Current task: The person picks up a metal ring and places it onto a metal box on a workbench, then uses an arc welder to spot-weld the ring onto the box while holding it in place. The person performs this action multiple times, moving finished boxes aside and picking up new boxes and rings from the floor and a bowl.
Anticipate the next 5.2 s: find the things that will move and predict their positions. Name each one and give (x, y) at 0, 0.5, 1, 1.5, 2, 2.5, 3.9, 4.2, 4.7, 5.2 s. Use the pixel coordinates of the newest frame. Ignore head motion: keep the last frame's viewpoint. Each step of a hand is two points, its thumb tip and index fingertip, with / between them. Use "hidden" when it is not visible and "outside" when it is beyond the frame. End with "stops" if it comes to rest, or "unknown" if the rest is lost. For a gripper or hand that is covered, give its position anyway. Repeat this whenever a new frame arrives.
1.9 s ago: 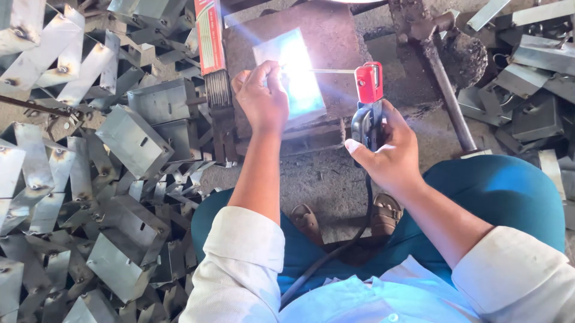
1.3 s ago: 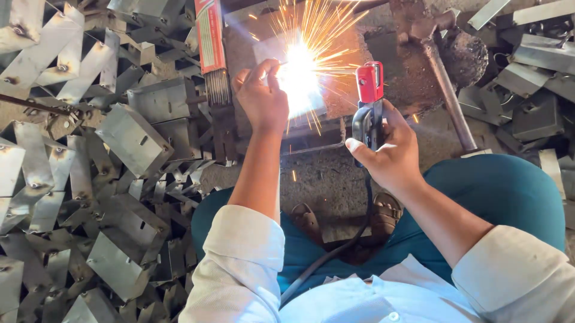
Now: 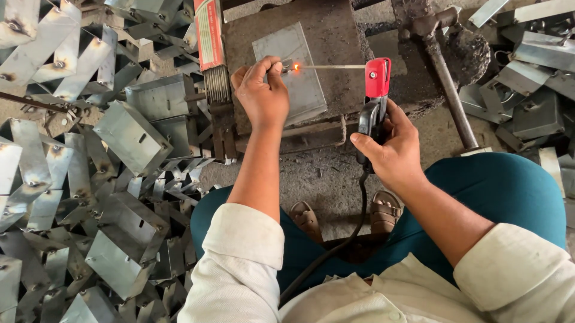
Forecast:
sheet metal box with slot: (292, 74) (291, 71) (292, 74) (294, 73) (293, 73) (291, 73) (282, 84) (280, 93) (256, 90) (274, 96)
metal ring with bracket: (287, 66) (288, 67) (289, 67) (289, 67) hidden hidden (282, 81) (282, 81) (243, 86) (262, 82)
red and black welding electrode holder: (374, 102) (373, 101) (377, 100) (374, 100) (371, 100) (370, 99) (391, 105) (391, 108) (399, 114) (402, 112)
left hand: (277, 66)/(277, 61) (272, 73)/(275, 62) (277, 67)/(276, 63) (281, 67)/(278, 63) (277, 68)/(276, 62) (275, 67)/(276, 62) (252, 77)/(244, 71) (316, 126)/(257, 117) (274, 118)/(235, 114) (237, 151)/(296, 139)
right hand: (355, 137)/(372, 101) (354, 136)/(365, 106) (357, 134)/(377, 98) (355, 135)/(374, 99) (353, 134)/(368, 99) (353, 135)/(365, 101) (376, 122)/(383, 103) (377, 123)/(384, 107) (385, 120)/(393, 110) (383, 116)/(392, 111)

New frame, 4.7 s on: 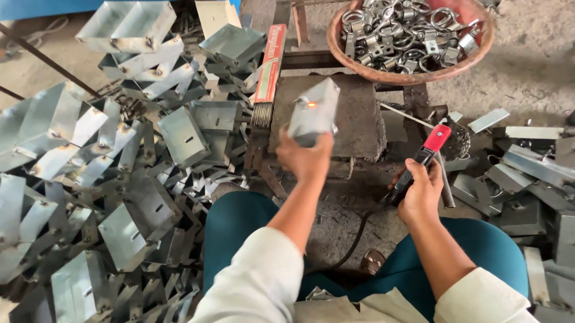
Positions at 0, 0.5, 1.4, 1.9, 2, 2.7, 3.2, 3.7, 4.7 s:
sheet metal box with slot: (314, 110) (330, 117) (339, 123) (344, 120) stops
metal ring with bracket: (305, 104) (325, 103) (340, 120) stops
red and black welding electrode holder: (422, 160) (425, 159) (401, 150) (399, 152) (405, 151) (404, 154) (403, 154) (403, 157) (347, 173)
left hand: (322, 133)/(291, 124) (287, 149)/(337, 154) (315, 155)/(298, 109) (345, 202)/(345, 175) (346, 202)/(347, 177) (347, 202)/(348, 182) (348, 204)/(349, 185) (348, 206)/(350, 187) (344, 232)/(350, 212)
right hand: (410, 161)/(417, 157) (409, 158)/(416, 157) (380, 164)/(405, 145) (381, 166)/(407, 146) (385, 165)/(410, 147) (386, 167)/(409, 149) (386, 168)/(407, 150) (387, 167)/(406, 151) (338, 183)/(354, 158)

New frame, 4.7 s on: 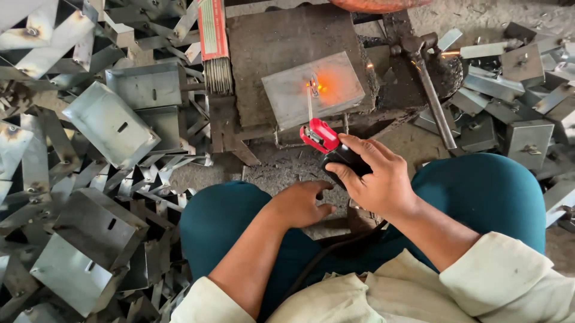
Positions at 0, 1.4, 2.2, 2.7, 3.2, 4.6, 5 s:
sheet metal box with slot: (313, 90) (313, 90) (313, 90) (313, 90) (319, 88) (545, 40) (545, 40)
red and black welding electrode holder: (337, 153) (330, 145) (329, 143) (388, 101) hidden hidden hidden
left hand: (333, 210)/(330, 185) (334, 213)/(330, 185) (332, 209)/(330, 181) (330, 198)/(327, 174) (294, 131)/(271, 66) (274, 133)/(254, 104) (146, 176)/(121, 168)
right hand: (327, 166)/(343, 135) (325, 162)/(337, 131) (325, 161)/(336, 129) (384, 123)/(405, 96) unknown

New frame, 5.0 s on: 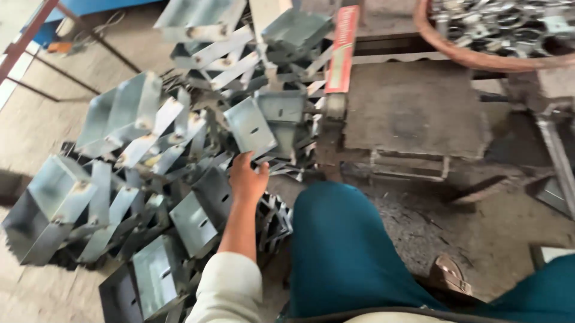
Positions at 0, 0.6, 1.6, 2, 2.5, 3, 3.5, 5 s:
sheet metal box with slot: (250, 127) (282, 134) (432, 147) (432, 147) (432, 147) (432, 147) (432, 147) (415, 162)
metal ring with bracket: hidden hidden hidden (489, 1) (541, 142) (490, 172) (438, 150) (420, 133)
steel hammer: (559, 161) (559, 161) (559, 161) (559, 161) (559, 161) (559, 161) (559, 161) (465, 177)
left hand: (265, 164)/(252, 153) (267, 143)/(263, 142) (512, 56)/(499, 49) (483, 21)/(481, 22) (493, 135)/(487, 143) (490, 183)/(488, 177) (429, 131)/(430, 139) (425, 116)/(429, 114)

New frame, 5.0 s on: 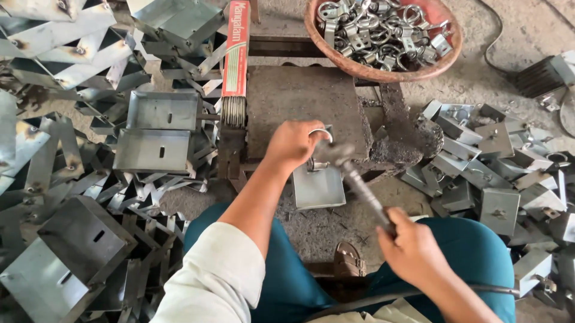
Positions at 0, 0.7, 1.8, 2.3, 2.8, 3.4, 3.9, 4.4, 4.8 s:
sheet metal box with slot: (317, 175) (320, 175) (325, 129) (328, 134) (327, 132) stops
metal ring with bracket: (319, 147) (314, 157) (327, 120) (329, 128) (328, 126) stops
steel hammer: (361, 188) (368, 185) (425, 161) (429, 171) stops
red and black welding electrode holder: hidden hidden hidden hidden hidden (518, 174) (386, 173) (381, 170) (386, 170)
left hand: (323, 131)/(325, 128) (312, 136)/(313, 130) (329, 125)/(329, 111) (331, 127)/(329, 120) (323, 123)/(324, 120) stops
right hand: (381, 227)/(385, 222) (380, 236)/(381, 229) (427, 203)/(437, 182) (526, 249)/(543, 236) (510, 247)/(529, 230) (483, 193)/(515, 175) (363, 206)/(391, 169) stops

